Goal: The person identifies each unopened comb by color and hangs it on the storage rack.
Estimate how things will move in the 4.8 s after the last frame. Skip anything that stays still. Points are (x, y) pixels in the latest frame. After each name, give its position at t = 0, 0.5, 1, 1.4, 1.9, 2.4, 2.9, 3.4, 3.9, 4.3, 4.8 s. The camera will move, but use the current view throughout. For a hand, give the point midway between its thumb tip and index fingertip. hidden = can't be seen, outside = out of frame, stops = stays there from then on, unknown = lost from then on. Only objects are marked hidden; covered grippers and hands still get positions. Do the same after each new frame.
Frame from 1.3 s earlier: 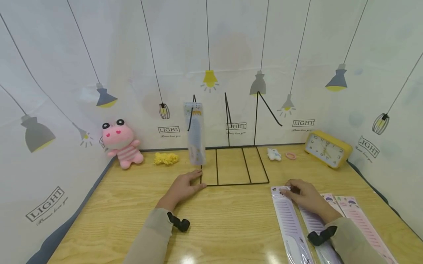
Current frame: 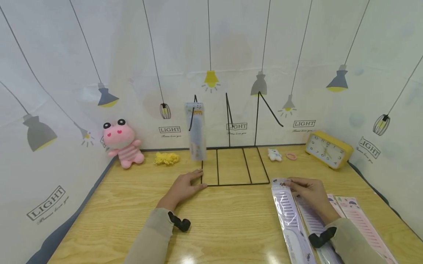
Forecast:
packaged purple comb: (291, 224) (289, 222) (252, 199) (233, 164) (231, 158) (229, 137) (224, 133) stops
right hand: (283, 179) (280, 177) (256, 156) (241, 133) (237, 128) (233, 114) (234, 112) (252, 134) (287, 169) (298, 184) (298, 190)

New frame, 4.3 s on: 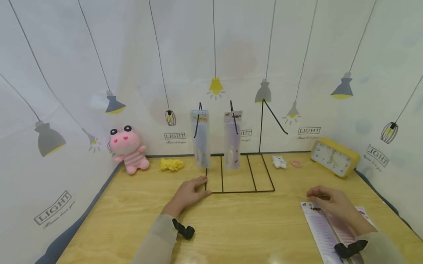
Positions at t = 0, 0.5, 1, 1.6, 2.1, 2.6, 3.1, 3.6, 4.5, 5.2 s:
packaged purple comb: (323, 236) (324, 237) (326, 238) (322, 237) (312, 231) (314, 227) (316, 224) (304, 218) (243, 171) (236, 163)
right hand: (303, 191) (304, 198) (305, 200) (306, 196) (310, 187) (314, 184) (317, 180) (301, 168) (249, 137) (241, 132)

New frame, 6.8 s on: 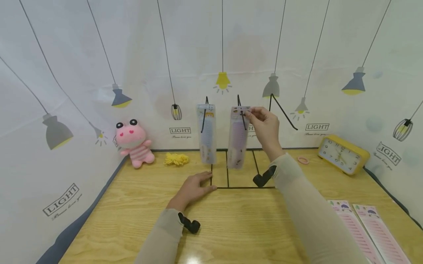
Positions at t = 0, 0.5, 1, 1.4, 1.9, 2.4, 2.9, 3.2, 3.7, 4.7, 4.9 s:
packaged pink comb: (354, 231) (354, 231) (354, 231) (354, 231) (354, 231) (354, 231) (354, 231) (356, 232) (358, 232) (361, 223) (361, 222)
right hand: (246, 113) (250, 116) (260, 126) (272, 138) (308, 160) (326, 175) (331, 188) (334, 194) (337, 197) (348, 177) (350, 174)

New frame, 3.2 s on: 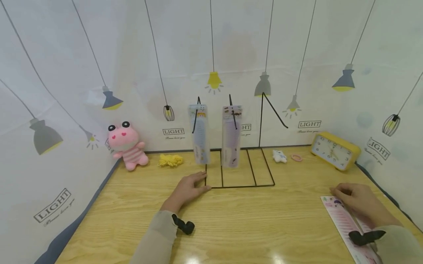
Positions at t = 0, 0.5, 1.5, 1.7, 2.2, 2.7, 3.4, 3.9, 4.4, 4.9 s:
packaged pink comb: (345, 227) (347, 227) (351, 218) (351, 217) (328, 190) (288, 164) (274, 142) (267, 134) stops
right hand: (326, 190) (330, 194) (340, 173) (342, 170) (324, 147) (294, 128) (280, 112) (278, 109) (295, 123) (306, 136)

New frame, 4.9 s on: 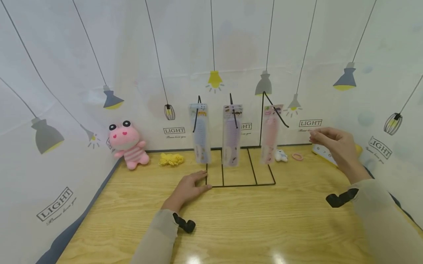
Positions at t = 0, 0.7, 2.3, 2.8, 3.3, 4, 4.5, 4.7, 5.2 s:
packaged pink comb: (388, 232) (388, 232) (381, 227) (365, 223) (357, 220) (290, 163) (281, 155) (277, 149) (271, 140)
right hand: (307, 135) (340, 163) (364, 190) (359, 178) (349, 173) (296, 130) (288, 125) (284, 120) (279, 113)

